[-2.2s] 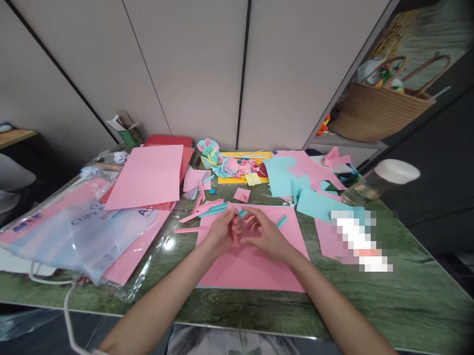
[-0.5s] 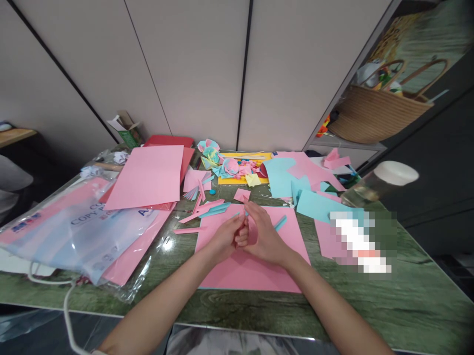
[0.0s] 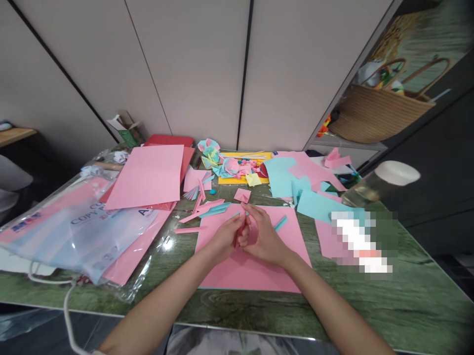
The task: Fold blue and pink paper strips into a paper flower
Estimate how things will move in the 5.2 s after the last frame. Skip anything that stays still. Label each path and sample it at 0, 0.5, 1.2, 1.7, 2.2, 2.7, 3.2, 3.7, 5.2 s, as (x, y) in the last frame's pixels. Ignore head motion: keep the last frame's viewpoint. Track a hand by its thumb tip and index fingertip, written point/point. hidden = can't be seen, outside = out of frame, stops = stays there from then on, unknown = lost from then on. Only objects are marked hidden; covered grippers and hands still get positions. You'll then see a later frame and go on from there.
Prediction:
folded pink paper strip: (244, 221) (243, 221) (255, 220) (261, 219) (250, 226) (242, 219) (240, 221) (250, 219) (270, 221)
left hand: (244, 213)/(249, 224) (247, 217)/(248, 228) (253, 225)/(259, 236) (252, 222)/(259, 233) (253, 223)/(258, 233) (245, 216)/(251, 222) (241, 216)/(246, 219) (252, 223)/(252, 232) (227, 211)/(225, 210)
right hand: (244, 242)/(244, 205) (249, 229)/(249, 203) (264, 210)/(265, 218) (272, 205)/(273, 214) (261, 213)/(265, 221) (248, 228)/(248, 207) (242, 235)/(242, 208) (256, 219)/(254, 218) (280, 214)/(282, 219)

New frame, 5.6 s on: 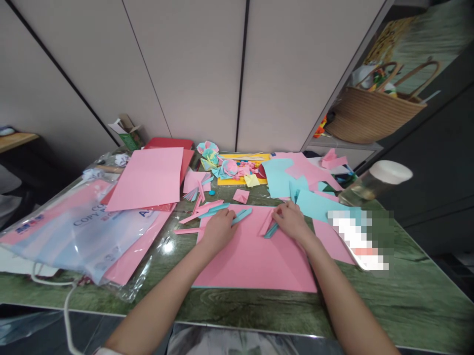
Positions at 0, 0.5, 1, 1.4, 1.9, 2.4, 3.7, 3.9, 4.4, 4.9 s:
folded blue paper strips: (240, 215) (242, 208) (255, 214) (251, 221) (244, 223) (249, 223) (237, 221) (221, 210) (227, 212) (240, 222)
folded blue paper strip: (241, 218) (241, 218) (241, 218) (241, 218) (241, 218) (241, 218) (241, 218) (241, 218) (241, 228) (249, 224)
left hand: (235, 224)/(235, 220) (241, 217)/(240, 218) (253, 227)/(250, 227) (250, 226)/(249, 223) (246, 228)/(248, 221) (248, 223)/(251, 225) (241, 213)/(245, 219) (224, 202)/(228, 203) (231, 206)/(234, 210) (242, 216)/(248, 222)
right hand: (275, 212)/(276, 214) (269, 207)/(266, 209) (254, 215)/(251, 214) (254, 217)/(249, 219) (255, 216)/(247, 212) (252, 220)/(247, 209) (254, 217)/(247, 213) (249, 223)/(241, 215) (250, 223)/(242, 219) (254, 217)/(249, 212)

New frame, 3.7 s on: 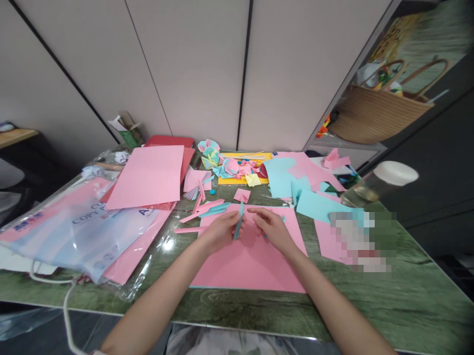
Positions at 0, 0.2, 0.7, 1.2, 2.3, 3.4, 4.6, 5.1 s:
folded blue paper strips: (239, 222) (223, 210) (229, 212) (242, 223) (248, 223) (244, 225) (240, 222) (234, 218)
folded blue paper strip: (239, 219) (239, 219) (244, 229) (251, 226) (249, 224) (244, 226) (241, 223) (235, 219)
left hand: (242, 213)/(246, 220) (226, 201)/(229, 203) (232, 206)/(235, 210) (244, 216)/(249, 222) (249, 219)/(253, 228) (246, 216)/(252, 227) (240, 211)/(244, 221) (236, 211)/(240, 216)
right hand: (256, 217)/(249, 213) (250, 223)/(242, 215) (252, 223)/(243, 219) (256, 218)/(251, 212) (257, 215)/(255, 221) (255, 217)/(248, 205) (243, 233)/(243, 242) (240, 231)/(243, 245)

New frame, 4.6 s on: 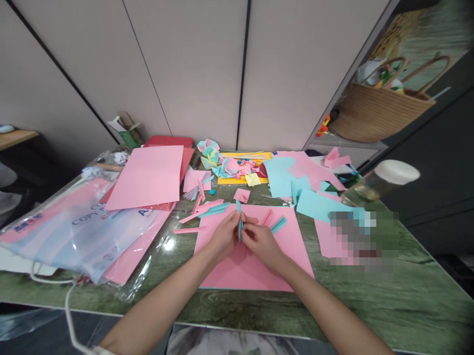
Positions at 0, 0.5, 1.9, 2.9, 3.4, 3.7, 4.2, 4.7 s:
left hand: (240, 212)/(244, 221) (235, 211)/(240, 217) (248, 220)/(248, 232) (246, 217)/(248, 230) (248, 219)/(247, 231) (247, 219)/(247, 231) (247, 219)/(246, 231) (251, 223)/(248, 235)
right hand: (243, 233)/(243, 242) (240, 232)/(243, 245) (256, 228)/(250, 208) (246, 226)/(247, 204) (244, 230)/(247, 208) (244, 230)/(247, 207) (244, 230)/(248, 208) (255, 215)/(246, 217)

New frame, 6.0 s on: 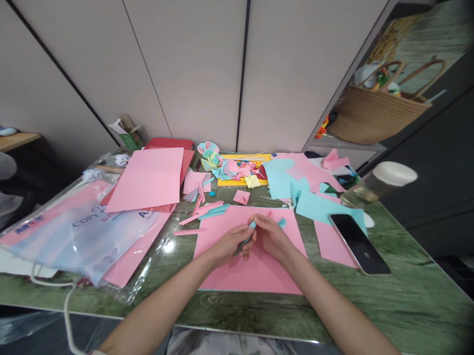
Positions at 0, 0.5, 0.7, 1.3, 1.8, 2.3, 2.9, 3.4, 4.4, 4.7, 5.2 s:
folded blue paper strips: (247, 235) (248, 233) (246, 236) (230, 225) (232, 225) (233, 227) (249, 226) (250, 229) (247, 226) (248, 226) (253, 224)
folded blue paper strip: (247, 235) (248, 233) (246, 236) (230, 225) (232, 225) (233, 227) (249, 226) (250, 229) (247, 226) (248, 226) (253, 224)
left hand: (252, 228)/(254, 240) (253, 230)/(252, 240) (253, 229)/(255, 240) (227, 209)/(230, 213) (232, 212)/(235, 218) (236, 214)/(236, 221) (251, 228)/(245, 240) (251, 228)/(249, 241) (250, 227)/(250, 237) stops
right hand: (256, 218)/(251, 222) (255, 220)/(250, 222) (255, 221)/(248, 222) (233, 243)/(230, 217) (231, 246)/(230, 227) (235, 249)/(229, 229) (254, 220)/(246, 222) (253, 221)/(249, 224) (252, 221)/(253, 228) (254, 220)/(255, 226) (256, 222)/(262, 230)

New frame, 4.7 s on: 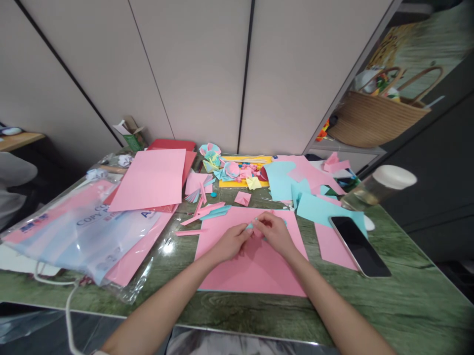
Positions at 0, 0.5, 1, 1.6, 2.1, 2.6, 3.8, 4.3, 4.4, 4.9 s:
folded blue paper strips: (250, 227) (254, 225) (259, 221) (260, 220) (262, 219) (257, 226) (253, 222) (256, 227) stops
folded blue paper strip: (250, 227) (254, 225) (259, 221) (260, 220) (262, 219) (257, 226) (253, 222) (256, 227) stops
right hand: (255, 221)/(256, 227) (257, 223)/(264, 231) (266, 215)/(269, 224) (267, 214)/(268, 222) (269, 213)/(271, 221) (260, 221)/(269, 231) (261, 216)/(261, 227) (261, 216)/(266, 231) (261, 216)/(267, 231) (257, 220)/(265, 233)

